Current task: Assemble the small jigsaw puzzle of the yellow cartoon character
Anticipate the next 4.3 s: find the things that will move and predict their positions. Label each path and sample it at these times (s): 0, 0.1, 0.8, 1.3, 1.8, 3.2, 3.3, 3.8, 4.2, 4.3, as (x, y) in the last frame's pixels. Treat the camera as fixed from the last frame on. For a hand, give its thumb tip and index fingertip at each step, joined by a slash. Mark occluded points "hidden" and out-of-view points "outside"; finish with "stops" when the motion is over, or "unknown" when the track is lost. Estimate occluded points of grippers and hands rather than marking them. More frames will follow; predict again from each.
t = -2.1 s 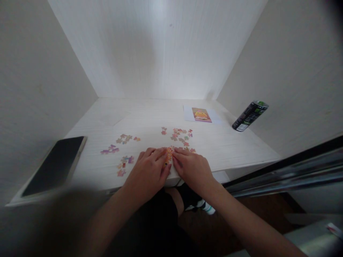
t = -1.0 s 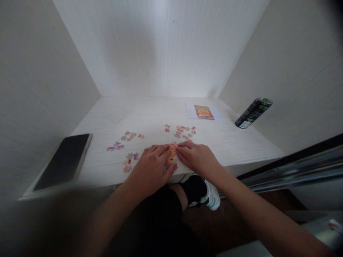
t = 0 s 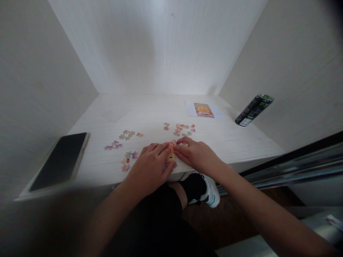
orange-yellow puzzle piece: (172, 146) (172, 146) (181, 151) (180, 148) (179, 147) hidden hidden (198, 135) (176, 139) (173, 141)
left hand: (174, 163)/(175, 149) (174, 163)/(175, 149) (167, 156)/(170, 147) (170, 158)/(172, 147) (169, 159)/(171, 145) (170, 160)/(172, 146) (169, 160)/(173, 145) (156, 140)/(157, 125) (169, 145)/(173, 137) (170, 145)/(174, 139)
right hand: (177, 153)/(173, 148) (177, 154)/(171, 148) (184, 152)/(182, 152) (181, 148)/(179, 148) (181, 148)/(178, 144) (181, 148)/(178, 146) (178, 150)/(176, 149) (198, 135)/(194, 124) (176, 140)/(175, 129) (173, 141)/(173, 129)

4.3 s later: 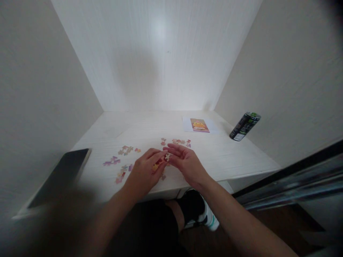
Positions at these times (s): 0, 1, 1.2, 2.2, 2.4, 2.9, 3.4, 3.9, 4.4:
orange-yellow puzzle piece: (167, 157) (168, 172) (168, 170) (169, 184) (165, 177) (162, 165) (161, 159) (163, 162) (163, 161)
left hand: (165, 162)/(169, 155) (162, 175)/(168, 178) (164, 174)/(166, 170) (167, 183)/(168, 181) (166, 177)/(165, 178) (159, 167)/(163, 162) (161, 159)/(159, 159) (158, 170)/(166, 161) (159, 170)/(167, 161)
right hand: (168, 158)/(167, 145) (170, 180)/(172, 172) (172, 176)/(172, 172) (172, 190)/(169, 181) (170, 184)/(166, 180) (170, 167)/(164, 168) (164, 164)/(162, 160) (168, 167)/(163, 168) (168, 166)/(163, 167)

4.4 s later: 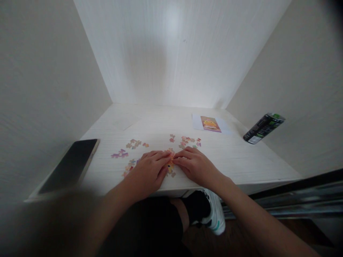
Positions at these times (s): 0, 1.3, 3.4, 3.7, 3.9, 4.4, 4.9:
orange-yellow puzzle piece: (172, 158) (168, 168) hidden hidden hidden hidden hidden
pink puzzle piece: hidden hidden (164, 138) (172, 148) (174, 146) (169, 151) (168, 151)
left hand: (168, 167)/(176, 158) (101, 137)/(105, 131) unknown
right hand: (178, 164)/(172, 164) (170, 175)/(167, 167) (166, 139)/(163, 139) (173, 154)/(173, 152) (172, 155)/(174, 149) (171, 154)/(176, 147) (172, 154)/(174, 150)

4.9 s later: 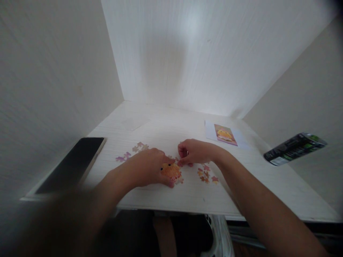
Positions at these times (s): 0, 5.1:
right hand: (181, 165)/(184, 161) (200, 149)/(198, 148)

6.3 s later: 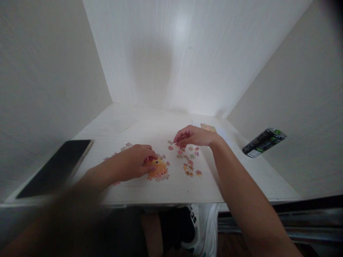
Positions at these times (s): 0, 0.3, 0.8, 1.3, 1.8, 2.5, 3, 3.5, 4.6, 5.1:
pink patterned puzzle piece: (175, 143) (167, 155) (161, 157) (161, 157) (162, 156) (162, 157) (164, 153) (162, 153) stops
left hand: (157, 167)/(158, 162) (164, 176)/(166, 159) (161, 178)/(160, 163) (161, 178)/(159, 164) (161, 179)/(160, 161) (161, 179)/(159, 158) (165, 173)/(163, 157) (168, 172)/(160, 157) (167, 171)/(159, 159) (162, 170)/(159, 158)
right hand: (178, 146)/(175, 145) (169, 156)/(168, 156) (165, 159)/(162, 159) (166, 161)/(162, 160) (165, 161)/(163, 159) (163, 158)/(166, 156) (166, 154)/(166, 154) (163, 154)/(164, 150) (162, 155)/(162, 152) (163, 157)/(162, 154)

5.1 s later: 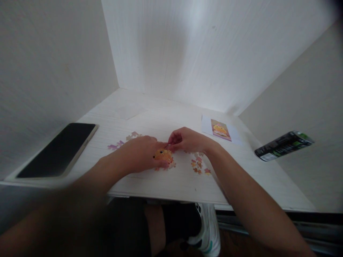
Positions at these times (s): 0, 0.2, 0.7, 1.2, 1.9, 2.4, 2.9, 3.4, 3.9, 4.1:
partly assembled yellow character puzzle: (163, 158) (160, 163) (160, 163) (160, 163) (160, 163) (160, 163) (160, 163) (156, 164) (151, 161) (151, 160)
left hand: (169, 164)/(166, 151) (166, 153)/(163, 154) (163, 151)/(162, 153) (163, 151)/(163, 146) (160, 152)/(163, 145) (162, 153)/(162, 151) (162, 153)/(161, 151) (162, 160)/(160, 157) (154, 162)/(159, 151) (152, 161)/(159, 154)
right hand: (170, 150)/(169, 147) (169, 150)/(169, 148) (167, 152)/(166, 151) (167, 151)/(166, 151) (166, 153)/(164, 154) (167, 153)/(165, 155) (166, 153)/(164, 155) (168, 159)/(162, 159) (163, 159)/(159, 163) (164, 161)/(159, 166)

